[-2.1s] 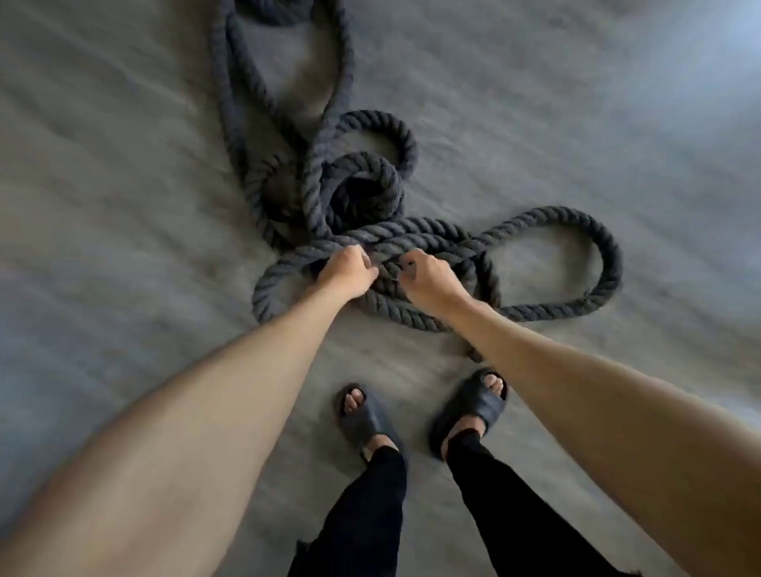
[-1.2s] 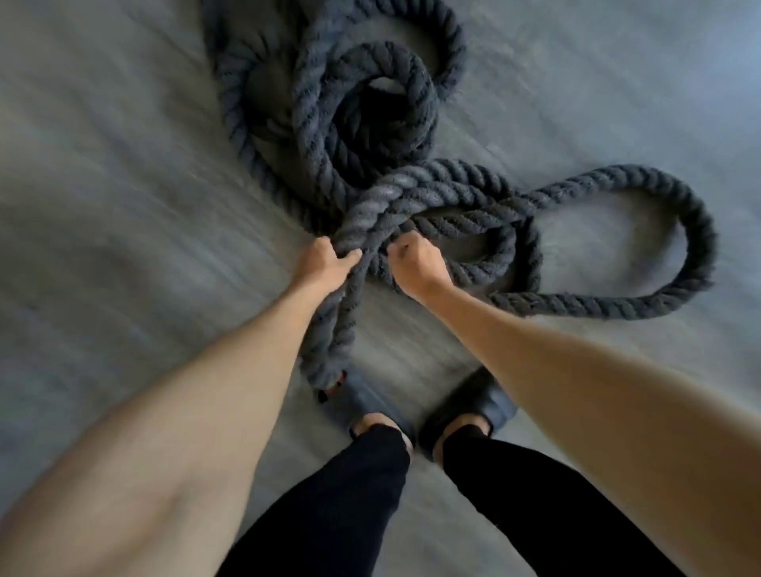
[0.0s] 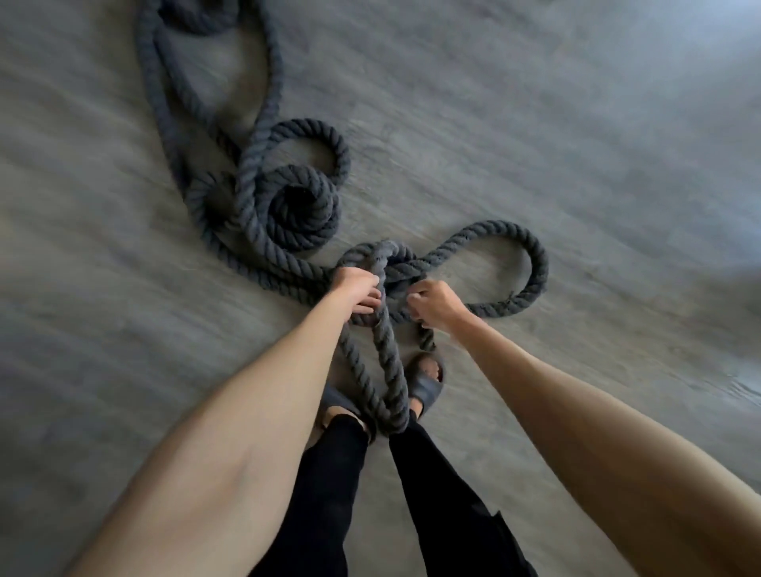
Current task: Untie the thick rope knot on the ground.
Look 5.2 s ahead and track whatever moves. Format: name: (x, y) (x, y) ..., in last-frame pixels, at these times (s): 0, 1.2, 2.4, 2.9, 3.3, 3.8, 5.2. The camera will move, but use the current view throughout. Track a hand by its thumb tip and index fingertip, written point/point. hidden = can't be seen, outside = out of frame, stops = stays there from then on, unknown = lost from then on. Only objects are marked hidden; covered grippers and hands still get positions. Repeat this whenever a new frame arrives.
thick dark gray twisted rope: (333, 268) (310, 230) (310, 230) outside outside outside outside
left hand: (377, 280)/(382, 284) outside outside outside outside outside outside/(391, 36)
right hand: (413, 299)/(406, 301) outside outside outside outside outside (422, 23)/(391, 78)

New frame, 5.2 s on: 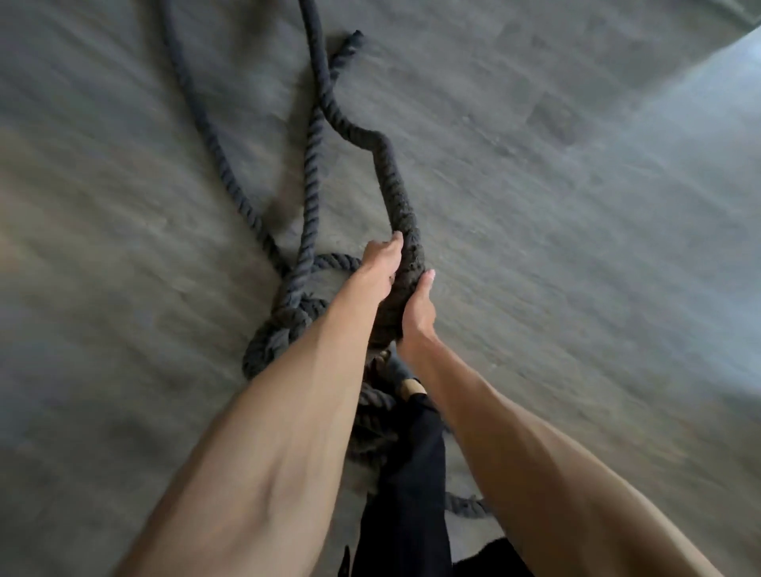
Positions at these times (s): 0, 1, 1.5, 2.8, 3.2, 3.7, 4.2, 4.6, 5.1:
thick dark gray twisted rope: (398, 226) (327, 458) (316, 501) (347, 519) (356, 503) (437, 541) (525, 566) outside (527, 541)
left hand: (400, 234)/(398, 254) (311, 484)/(329, 484) (302, 492)/(310, 467) outside/(344, 535) outside/(444, 576) (568, 559)/(550, 534) (611, 477)/(570, 448) (507, 551)/(459, 574) (649, 542)/(622, 562)
right hand: (426, 272)/(394, 293) outside/(335, 549) (293, 552)/(295, 548) (417, 529)/(413, 504) (366, 524)/(419, 508) (428, 549)/(426, 529) (543, 569)/outside (679, 575)/outside (461, 534)/(484, 509)

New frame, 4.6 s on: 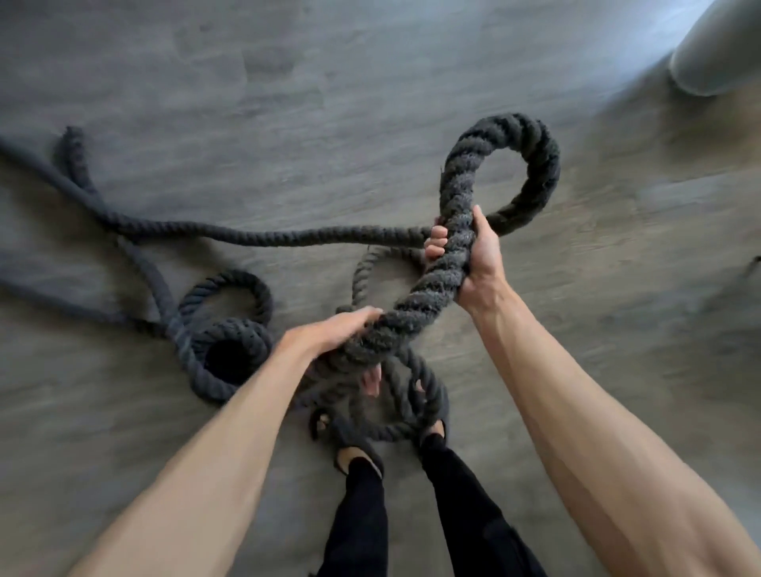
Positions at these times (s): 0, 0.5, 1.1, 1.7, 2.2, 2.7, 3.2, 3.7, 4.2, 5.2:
thick dark gray twisted rope: (398, 327) (369, 288) (390, 280) (369, 256) (349, 276) (325, 258) (332, 200) (365, 201) (340, 210) (266, 342)
left hand: (380, 314)/(375, 367) (397, 196)/(411, 230) (366, 285)/(374, 297) (380, 184)/(389, 216) (328, 278)/(345, 305) (403, 170)/(394, 216) (318, 179)/(322, 204) (350, 181)/(348, 232) (457, 134)/(450, 159) (244, 383)/(230, 414)
right hand: (470, 209)/(442, 224) (344, 337)/(351, 307) (466, 176)/(425, 201) (336, 306)/(350, 295) (424, 179)/(394, 221) (291, 338)/(318, 290) (442, 171)/(395, 182) (442, 214)/(423, 209) (392, 215)/(394, 211) (291, 404)/(288, 388)

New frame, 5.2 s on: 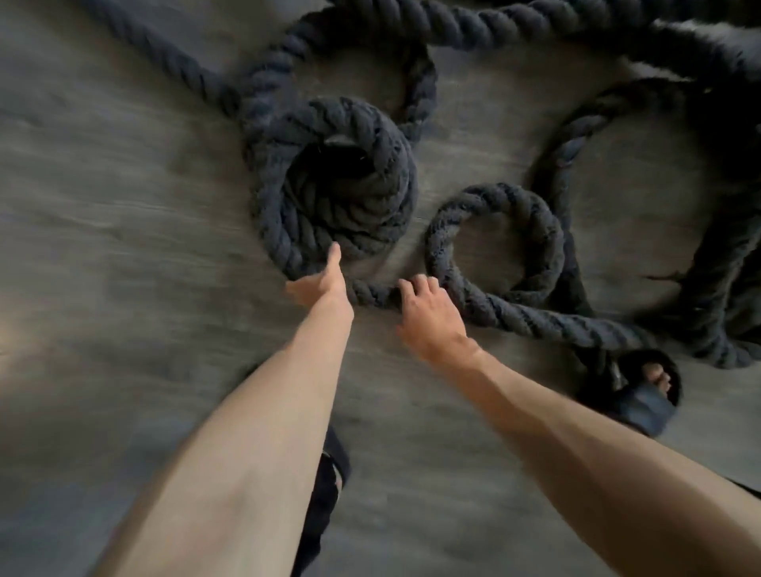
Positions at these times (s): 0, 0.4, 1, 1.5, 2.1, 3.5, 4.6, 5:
thick dark gray twisted rope: (398, 190) (390, 190) (200, 239) outside outside outside outside outside
left hand: (335, 246)/(293, 287) (311, 231)/(264, 258) (106, 408)/(102, 377) outside outside outside outside outside
right hand: (405, 316)/(404, 287) (371, 339)/(389, 318) outside/(192, 537) outside outside outside outside outside

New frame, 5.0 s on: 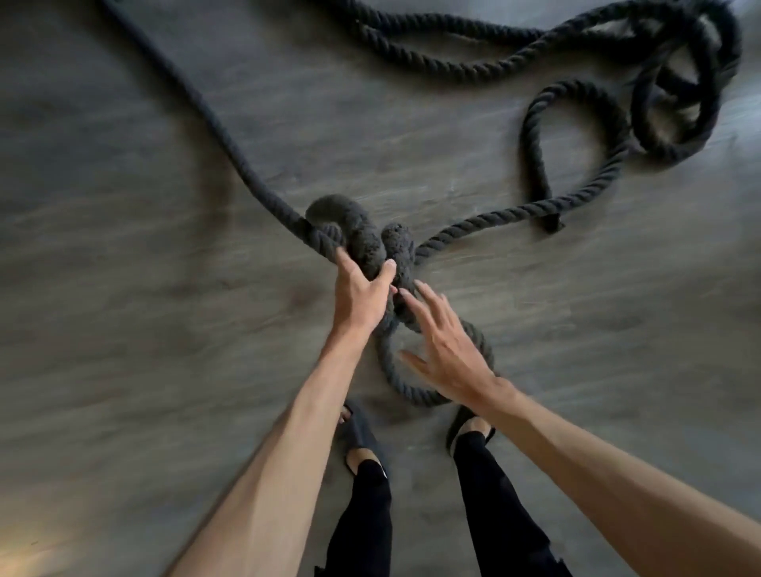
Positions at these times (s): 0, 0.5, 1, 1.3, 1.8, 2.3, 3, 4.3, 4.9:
thick dark gray twisted rope: (392, 244) (441, 241) (459, 293) (473, 313) (469, 246) (527, 239) (481, 298) (520, 276) (548, 260)
left hand: (390, 264)/(353, 251) (429, 217)/(423, 229) (389, 276)/(387, 315) (417, 268)/(441, 293) (482, 264)/(473, 278) (521, 259)/(492, 288) (453, 250)/(468, 275) (533, 297)/(492, 293) (508, 264)/(483, 281)
right hand: (401, 348)/(411, 288) (436, 254)/(417, 271) (503, 295)/(471, 312) (512, 331)/(483, 351) (459, 341)/(457, 300) (486, 277)/(467, 290) (470, 365)/(483, 363) (626, 329)/(620, 337) (499, 348)/(512, 338)

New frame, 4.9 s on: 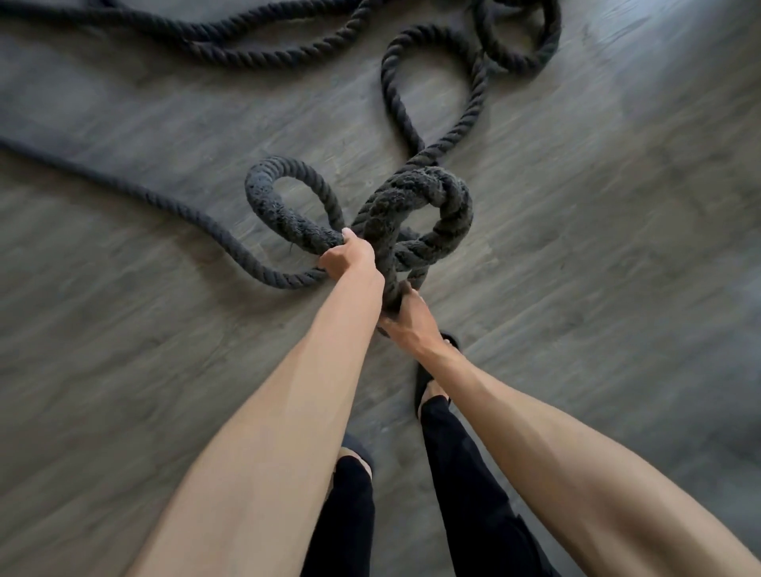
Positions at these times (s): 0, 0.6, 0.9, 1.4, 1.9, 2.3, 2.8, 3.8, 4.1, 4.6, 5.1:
thick dark gray twisted rope: (386, 214) (408, 234) (383, 254) (390, 269) (420, 267) (414, 259) (446, 279) (465, 233) (446, 275) (441, 280) (454, 308)
left hand: (348, 232)/(341, 255) (337, 230)/(323, 238) (278, 274)/(252, 292) (423, 301)/(375, 249) (394, 278)/(383, 266) (376, 302)/(371, 303) (386, 381)/(363, 384) (428, 248)/(414, 244) (403, 306)/(401, 309) (390, 332)/(384, 330) (435, 357)/(422, 354)
right hand: (367, 315)/(386, 299) (484, 160)/(465, 211) (449, 237)/(449, 276) (412, 273)/(421, 314) (482, 259)/(479, 285) (459, 336)/(482, 333) (525, 192)/(530, 238) (535, 255)/(532, 289) (613, 222)/(601, 254) (508, 244)/(538, 240) (505, 311)/(512, 327)

